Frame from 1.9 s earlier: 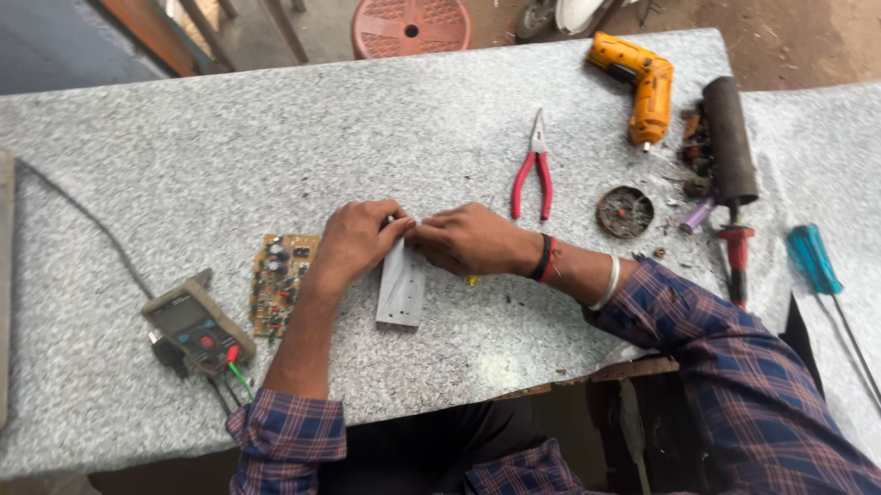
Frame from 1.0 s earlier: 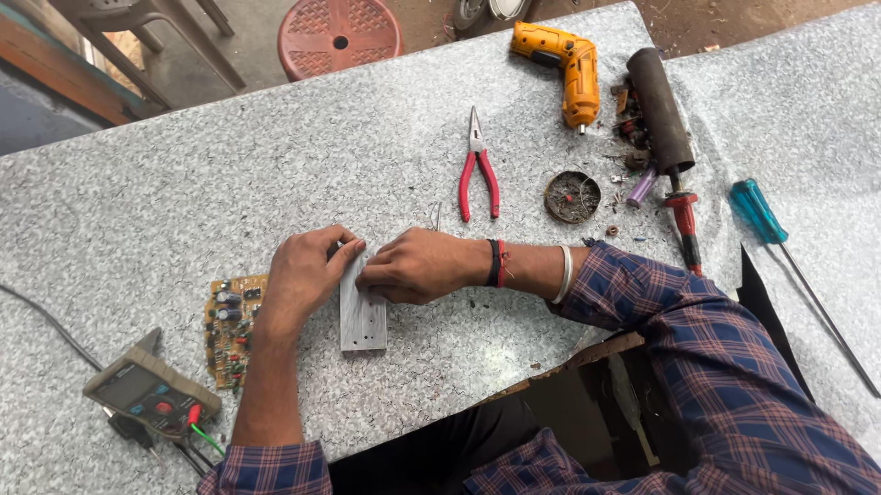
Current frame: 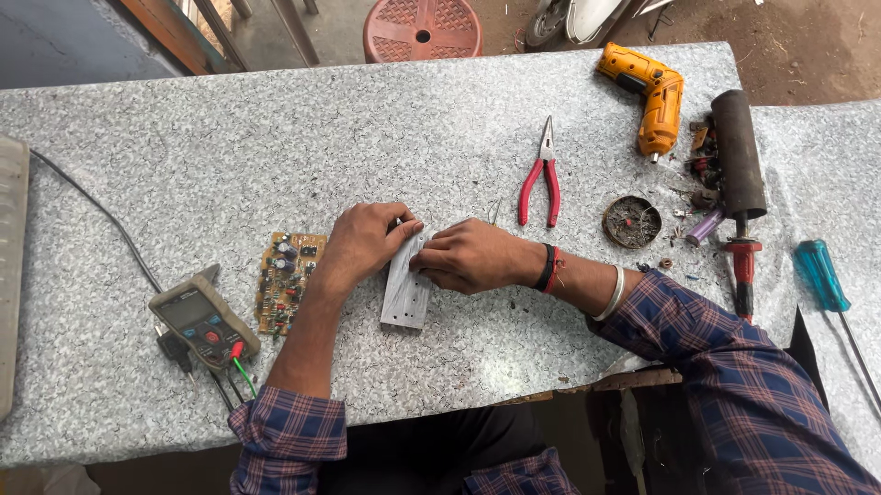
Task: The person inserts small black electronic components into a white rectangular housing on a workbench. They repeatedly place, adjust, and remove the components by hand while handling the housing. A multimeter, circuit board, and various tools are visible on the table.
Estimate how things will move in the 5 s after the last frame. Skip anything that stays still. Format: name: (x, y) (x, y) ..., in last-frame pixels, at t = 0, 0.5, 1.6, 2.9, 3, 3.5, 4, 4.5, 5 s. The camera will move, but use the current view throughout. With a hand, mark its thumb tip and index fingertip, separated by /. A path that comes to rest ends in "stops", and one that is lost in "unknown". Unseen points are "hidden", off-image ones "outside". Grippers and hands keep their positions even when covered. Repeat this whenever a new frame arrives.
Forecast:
silver-white rectangular metal housing with holes: (409, 278) (397, 282) (391, 300) (388, 301) (386, 302) (382, 304) stops
left hand: (421, 225)/(410, 228) (409, 230)/(399, 232) (401, 247)/(391, 246) (397, 251)/(388, 252) (396, 251)/(386, 251) (390, 252)/(382, 250) (388, 253)/(380, 252) (380, 252)/(371, 250) outside
right hand: (426, 276)/(416, 266) (414, 276)/(408, 266) (406, 300)/(400, 289) (400, 296)/(400, 285) (399, 295)/(401, 289) (398, 301)/(396, 291) (393, 298)/(393, 288) (389, 292)/(390, 283) (392, 298)/(386, 285)

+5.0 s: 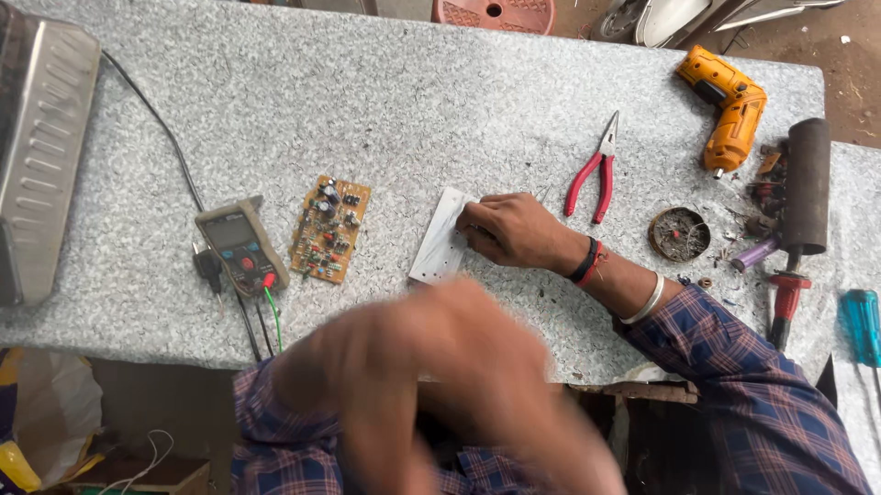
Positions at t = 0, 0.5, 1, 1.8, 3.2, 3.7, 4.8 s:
silver-white rectangular metal housing with holes: (443, 238) (443, 238) (443, 238) (441, 227) (427, 204) (422, 199) (423, 208)
small black electronic component: hidden hidden hidden (497, 159) (462, 169) (466, 163) hidden
left hand: (461, 447)/(507, 417) outside outside (448, 197)/(441, 171) (430, 148)/(422, 151) (426, 143)/(418, 149) (432, 150)/(425, 157)
right hand: (468, 237)/(465, 224) (475, 247)/(474, 233) (473, 240)/(472, 224) (499, 164)/(495, 149) (467, 167)/(467, 163) (471, 159)/(466, 153) (443, 170)/(439, 169)

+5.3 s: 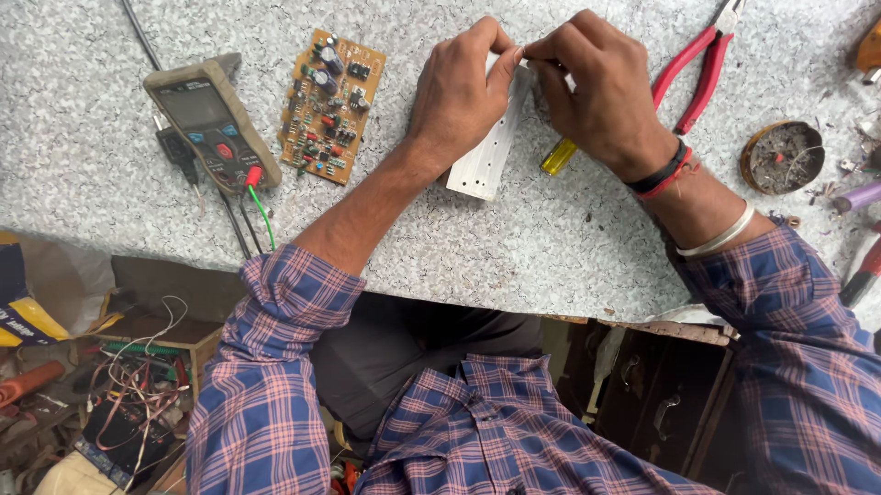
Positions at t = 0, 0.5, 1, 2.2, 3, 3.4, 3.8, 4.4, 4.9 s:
silver-white rectangular metal housing with holes: (490, 132) (477, 123) (486, 129) (475, 123) (476, 130) stops
right hand: (541, 59)/(542, 57) (525, 75)/(525, 71) (529, 96)/(532, 95) (531, 74)/(528, 65) (528, 79)/(536, 73) (537, 82)/(539, 76) (526, 97)/(534, 92) (538, 93)/(534, 94) (531, 107)/(528, 106)

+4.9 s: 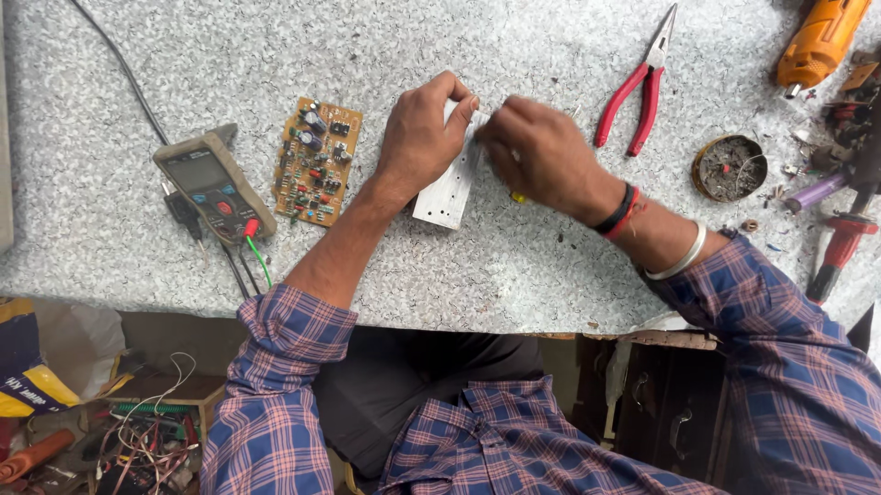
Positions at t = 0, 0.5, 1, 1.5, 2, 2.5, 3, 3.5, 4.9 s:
left hand: (476, 100)/(463, 102) (476, 97)/(464, 100) (475, 99)/(464, 104) (470, 100)/(459, 105) (468, 96)/(459, 99) (462, 84)/(447, 83) (461, 78)/(442, 80) (465, 76)/(445, 81) (469, 79)/(451, 83)
right hand: (490, 141)/(488, 141) (490, 140)/(495, 130) (491, 135)/(491, 134) (487, 141)/(488, 132) (476, 183)/(470, 169) (459, 170)/(462, 162) (449, 195)/(446, 190) (446, 212)/(458, 204) (464, 205)/(466, 193)

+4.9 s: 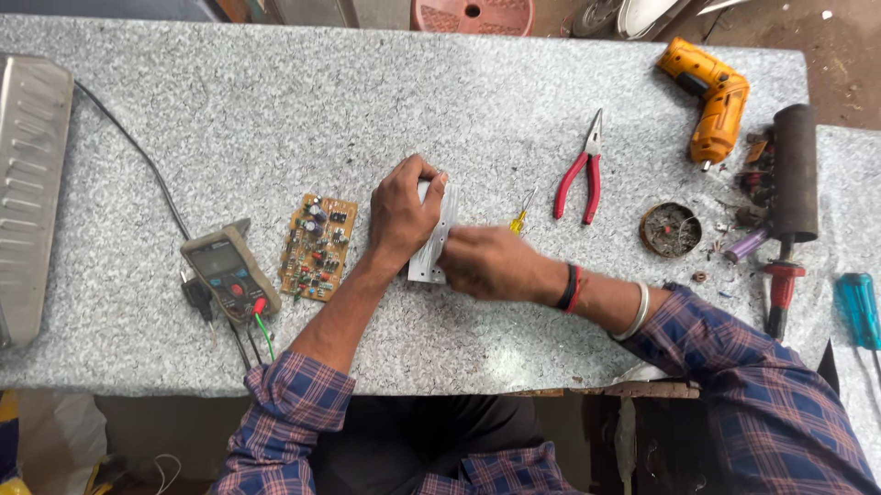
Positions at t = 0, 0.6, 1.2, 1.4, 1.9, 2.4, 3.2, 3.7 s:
right hand: (447, 273)/(448, 263) (454, 278)/(452, 267) (451, 280)/(448, 271) (449, 277)/(450, 268) (451, 268)/(450, 254) (450, 291)/(447, 283) (449, 266)/(459, 256) (439, 277)/(449, 268)

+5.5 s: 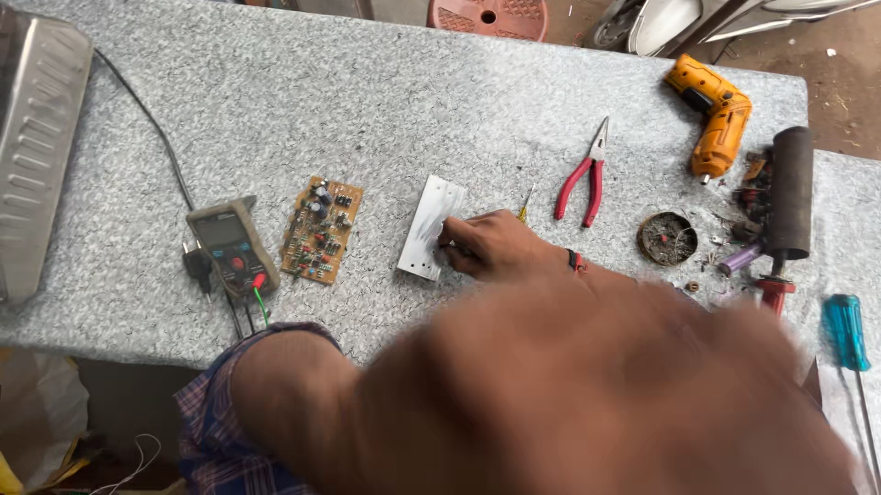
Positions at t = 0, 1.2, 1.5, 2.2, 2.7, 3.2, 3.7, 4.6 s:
right hand: (451, 257)/(450, 242) (446, 248)/(457, 239) (444, 254)/(452, 244) (431, 259)/(437, 254) (441, 222)/(453, 220) (447, 231)/(459, 230) (443, 228)/(451, 229) (433, 243)/(445, 239)

